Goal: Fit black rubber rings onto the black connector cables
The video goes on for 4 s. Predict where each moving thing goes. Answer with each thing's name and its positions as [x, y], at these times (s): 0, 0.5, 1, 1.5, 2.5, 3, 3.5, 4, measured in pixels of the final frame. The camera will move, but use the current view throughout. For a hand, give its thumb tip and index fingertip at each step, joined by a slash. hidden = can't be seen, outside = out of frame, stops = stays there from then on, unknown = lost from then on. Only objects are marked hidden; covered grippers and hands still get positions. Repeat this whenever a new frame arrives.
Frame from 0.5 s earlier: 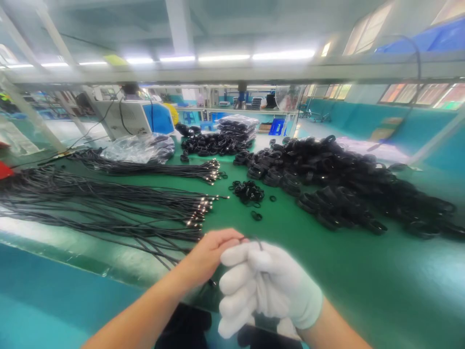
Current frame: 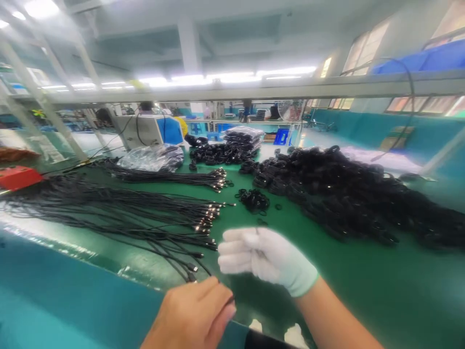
black connector cable: [256, 238] [238, 297] [236, 294] [252, 270] [252, 265] [245, 293] [253, 266] [240, 314]
left hand: [228, 297]/[227, 310] [230, 281]/[229, 287] [224, 258]/[225, 262] [230, 263]/[236, 276] [224, 274]/[225, 295] [232, 273]/[230, 273] [225, 289]/[231, 302] [228, 279]/[230, 279]
right hand: [246, 236]/[229, 238] [238, 269]/[216, 274] [235, 284]/[209, 287] [250, 248]/[237, 247] [251, 246]/[253, 249] [239, 290]/[225, 289] unknown

